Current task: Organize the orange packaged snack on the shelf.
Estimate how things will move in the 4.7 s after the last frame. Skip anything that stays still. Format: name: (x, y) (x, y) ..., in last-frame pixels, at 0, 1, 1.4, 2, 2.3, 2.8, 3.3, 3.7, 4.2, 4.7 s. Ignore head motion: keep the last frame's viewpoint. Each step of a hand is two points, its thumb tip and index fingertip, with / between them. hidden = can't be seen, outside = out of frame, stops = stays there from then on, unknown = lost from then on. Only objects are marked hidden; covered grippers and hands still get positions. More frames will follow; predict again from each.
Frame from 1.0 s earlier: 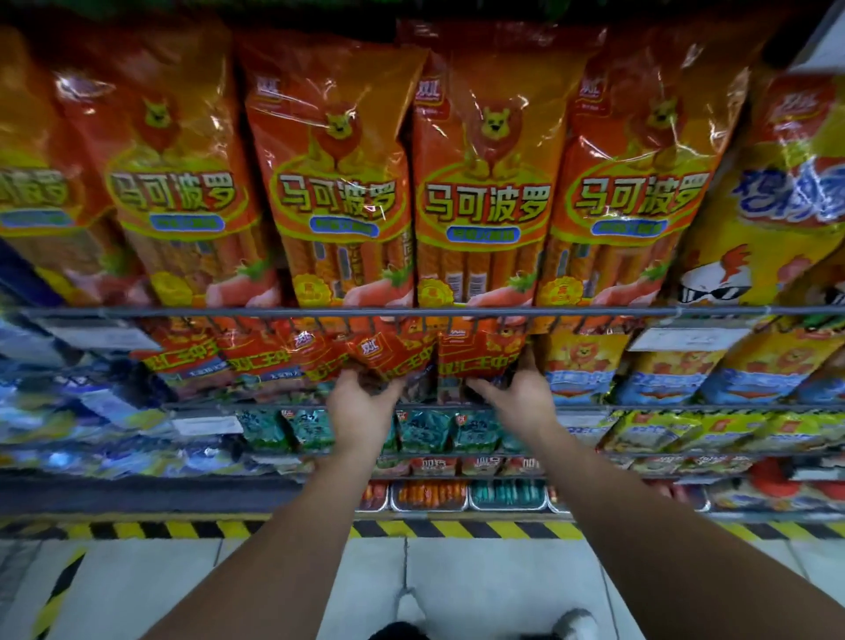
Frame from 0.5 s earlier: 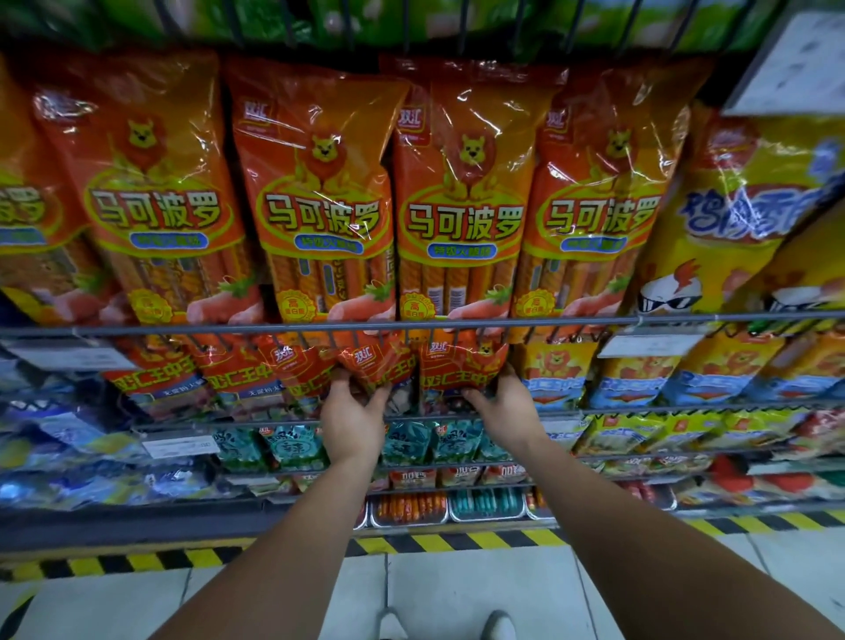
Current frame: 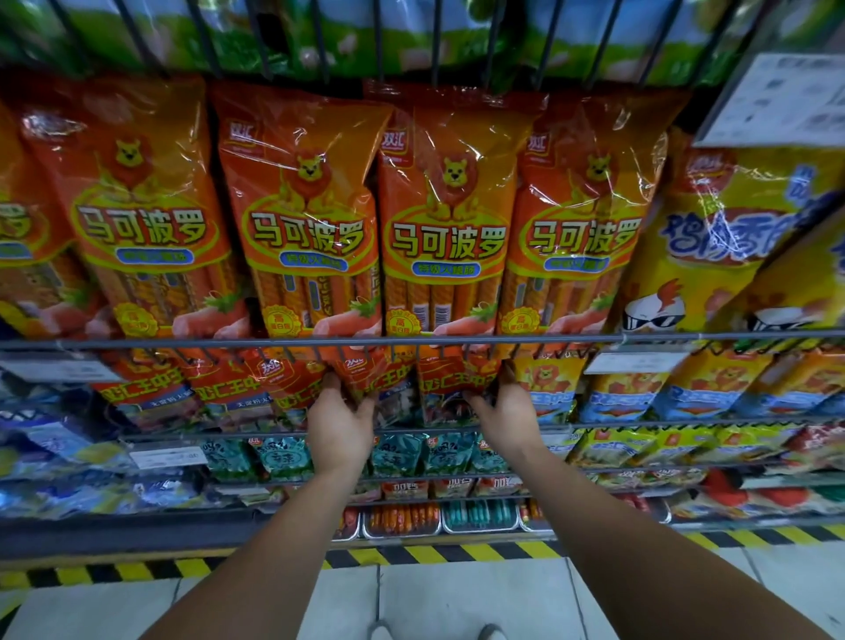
red-orange sausage pack: (230, 392) (230, 392) (230, 392) (230, 392) (230, 392) (230, 392) (215, 388) (226, 389) (213, 388) (218, 386)
left hand: (371, 391)/(350, 379) (371, 378)/(348, 363) (368, 381)/(351, 379) (356, 399)/(350, 426) (320, 402)/(310, 415) (255, 416)/(225, 413) (241, 398)/(207, 422) (236, 389)/(199, 377) (230, 386)/(200, 380) (232, 386)/(194, 371)
right hand: (467, 388)/(491, 359) (476, 397)/(495, 420) (473, 398)/(499, 428) (476, 394)/(508, 429) (477, 402)/(501, 443) (386, 423)/(388, 408) (308, 404)/(345, 381) (318, 400)/(361, 357) (316, 386)/(349, 365) (319, 384)/(340, 384)

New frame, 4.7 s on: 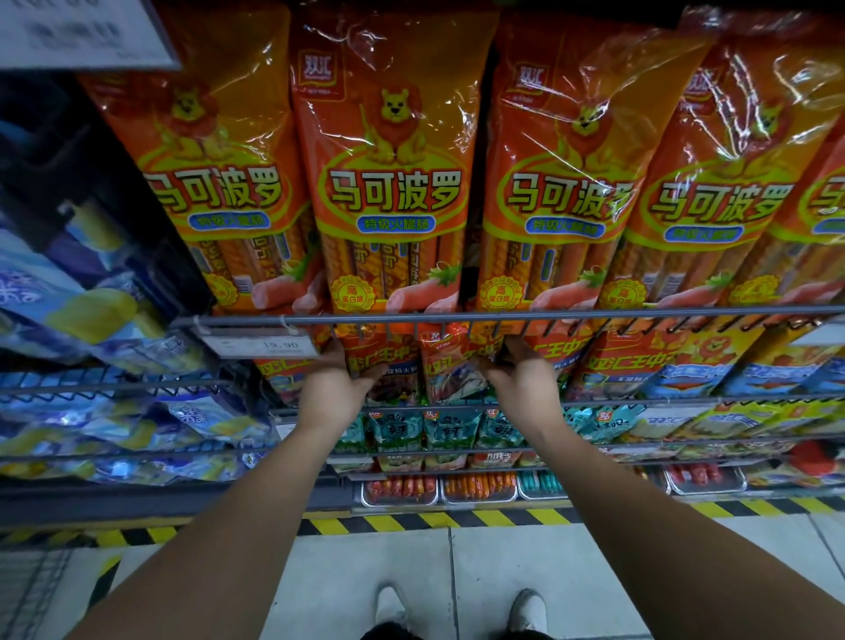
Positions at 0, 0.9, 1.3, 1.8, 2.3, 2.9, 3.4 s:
red-orange sausage pack: (457, 359) (465, 363) (465, 361) (470, 361) (472, 360) (474, 360) (474, 352)
left hand: (385, 361)/(338, 345) (385, 363)/(349, 349) (386, 362)/(339, 341) (387, 362)/(350, 351) (388, 363)/(354, 356) (390, 368)/(357, 395) (335, 365)/(281, 363)
right hand: (475, 358)/(493, 358) (475, 371)/(500, 396) (468, 380)/(497, 390) (478, 370)/(503, 371) (487, 362)/(519, 337) (484, 375)/(516, 404) (413, 386)/(424, 354)

